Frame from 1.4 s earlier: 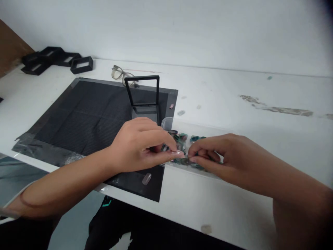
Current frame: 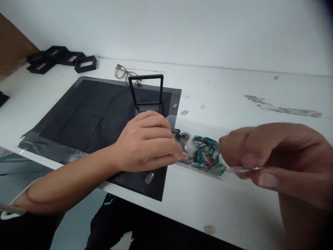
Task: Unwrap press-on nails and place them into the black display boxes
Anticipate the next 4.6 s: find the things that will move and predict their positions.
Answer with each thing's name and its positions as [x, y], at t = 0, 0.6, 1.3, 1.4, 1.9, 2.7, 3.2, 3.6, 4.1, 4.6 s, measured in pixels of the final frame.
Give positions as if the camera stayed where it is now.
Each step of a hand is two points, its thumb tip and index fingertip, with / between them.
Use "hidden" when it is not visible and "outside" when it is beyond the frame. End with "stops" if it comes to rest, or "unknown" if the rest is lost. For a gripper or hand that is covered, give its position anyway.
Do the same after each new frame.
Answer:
clear plastic tub of press-on nails: [198, 150] [202, 151] [214, 137] stops
pink glitter press-on nail: [184, 156] [190, 161] [178, 164] [174, 163] [152, 161] [154, 161] [152, 167] [160, 168] [159, 166] [170, 165]
pink glitter press-on nail: [247, 169] hidden hidden hidden hidden hidden hidden hidden [213, 135] [255, 146]
left hand: [183, 155]/[176, 154] [181, 156]/[178, 158] [172, 149]/[173, 159] [169, 149]/[171, 158] [156, 153]/[150, 156] [162, 150]/[154, 159] [159, 152]/[154, 161] [165, 159]/[160, 162] [169, 157]/[157, 162] [178, 158]/[172, 157]
right hand: [248, 175]/[246, 165] [199, 149]/[204, 148] [212, 125]/[219, 128] [213, 124]/[219, 128] [217, 121]/[217, 127] [213, 127]/[217, 127] [211, 130]/[216, 128] [209, 130]/[215, 129] [214, 126]/[218, 126] [257, 137]/[240, 144]

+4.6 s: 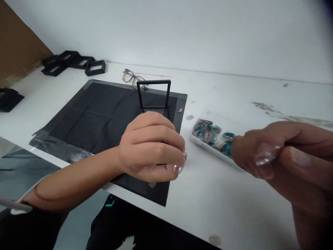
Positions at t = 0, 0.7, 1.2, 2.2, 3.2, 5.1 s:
open black display box: [153, 103] [153, 103] [153, 103] [153, 103] [155, 111] [156, 111]
pink glitter press-on nail: [178, 169] [163, 124] [153, 118] [144, 112] [153, 115] [150, 113]
pink glitter press-on nail: [267, 156] [237, 136] [228, 131] [221, 136] [232, 136] [254, 156]
left hand: [186, 164]/[181, 162] [164, 119]/[163, 122] [142, 112]/[143, 112] [147, 118]/[147, 110] [153, 121]/[153, 112] [150, 118]/[149, 110]
right hand: [269, 147]/[250, 152] [245, 133]/[244, 136] [233, 128]/[232, 133] [226, 133]/[225, 137] [242, 135]/[237, 136] [265, 148]/[253, 146]

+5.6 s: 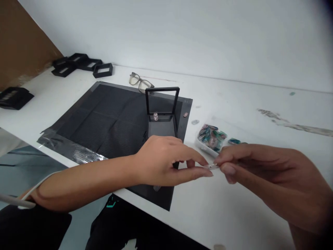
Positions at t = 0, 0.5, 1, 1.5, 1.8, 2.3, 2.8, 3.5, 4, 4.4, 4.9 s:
open black display box: [162, 115] [162, 115] [162, 115] [162, 115] [161, 116] [185, 137] [187, 141] [184, 141] [180, 143] [168, 138] [182, 127]
pink glitter press-on nail: [213, 166] [206, 164] [199, 161] [209, 141] [229, 128] [187, 143] [185, 148] [179, 147] [166, 138] stops
left hand: [215, 179]/[206, 166] [214, 169]/[205, 167] [211, 158]/[199, 162] [155, 88]/[149, 102] [157, 105]/[154, 94] [175, 136]/[179, 126] [181, 147]/[184, 124] [179, 141]/[183, 127] [166, 150]/[174, 94] [139, 168]/[154, 111] [153, 202]/[151, 184]
right hand: [217, 163]/[217, 166] [207, 170]/[209, 172] [203, 164]/[200, 153] [212, 148]/[207, 135] [234, 132]/[233, 119] [191, 148]/[188, 137] [190, 154]/[187, 143] [185, 150]/[182, 143] [190, 149]/[190, 144] [191, 147]/[189, 141] [189, 148]/[187, 144]

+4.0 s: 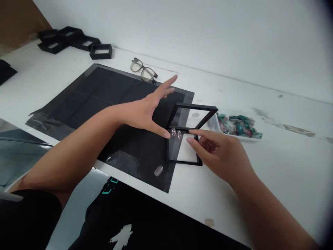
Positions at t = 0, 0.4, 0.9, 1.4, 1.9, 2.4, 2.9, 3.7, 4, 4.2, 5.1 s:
open black display box: [186, 130] [173, 125] [187, 113] stops
clear plastic tub of press-on nails: [236, 126] [236, 126] [236, 126] [236, 126] [236, 126] [227, 147] [224, 148] [222, 151] [231, 155] [237, 158] [223, 148]
translucent mauve press-on nail: [159, 170] [159, 170] [159, 171] [153, 161] [168, 147] hidden hidden hidden hidden hidden hidden
pink glitter press-on nail: hidden hidden hidden hidden hidden hidden hidden [219, 150] [243, 150] [255, 159] [283, 184]
left hand: [169, 138]/[181, 83] [140, 154]/[158, 100] [155, 184]/[153, 169] [147, 165]/[147, 165] [168, 160]/[165, 160] [232, 146]/[222, 143] [221, 149]/[205, 148] [211, 146]/[206, 145] [229, 154]/[226, 141] [245, 156]/[245, 144] [290, 178]/[271, 175]
right hand: [190, 138]/[189, 135] [191, 136]/[189, 132] [189, 137]/[187, 134] [192, 138]/[189, 136] [285, 114]/[274, 118] [244, 150]/[246, 150] [227, 150]/[224, 142] [228, 148]/[223, 149] [242, 148]/[240, 145] [247, 154]/[250, 151] [219, 145]/[214, 142]

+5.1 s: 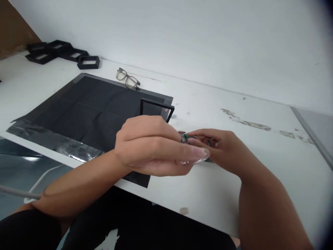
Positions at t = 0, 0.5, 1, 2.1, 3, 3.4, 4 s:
clear plastic tub of press-on nails: [195, 144] [217, 137] [217, 137] [217, 137] [217, 137] [217, 137] [188, 157]
pink glitter press-on nail: [200, 156] hidden hidden [157, 133] [151, 129] stops
left hand: [203, 151]/[201, 154] [206, 163]/[211, 177] [166, 179]/[169, 184] [136, 135]/[145, 126] [136, 138]/[135, 133] [149, 159]/[144, 155] [175, 184]/[172, 158]
right hand: [188, 141]/[188, 139] [214, 124]/[220, 117] [176, 197]/[163, 171] [153, 139]/[158, 131] [166, 135]/[166, 123] [241, 127]/[242, 127] [200, 132]/[197, 119]

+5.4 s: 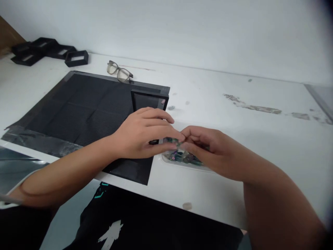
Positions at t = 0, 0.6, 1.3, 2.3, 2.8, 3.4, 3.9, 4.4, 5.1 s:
clear plastic tub of press-on nails: [187, 153] [190, 149] [196, 127] [196, 127] [196, 127] [196, 127] [186, 154] [185, 155] [172, 150]
pink glitter press-on nail: hidden [176, 134] [179, 155] [160, 133] hidden hidden hidden hidden hidden
left hand: [178, 148]/[182, 139] [183, 144]/[183, 118] [179, 171]/[185, 139] [67, 50]/[114, 104] [110, 102]/[132, 123] [172, 168]/[167, 151] [169, 182]/[171, 155] [173, 182]/[168, 158] [191, 173]/[195, 139]
right hand: [181, 145]/[181, 150] [188, 133]/[188, 134] [189, 138]/[187, 123] [161, 137]/[159, 129] [152, 132]/[156, 121] [249, 120]/[243, 116] [209, 136]/[204, 128] [184, 145]/[177, 146] [192, 153]/[192, 157]

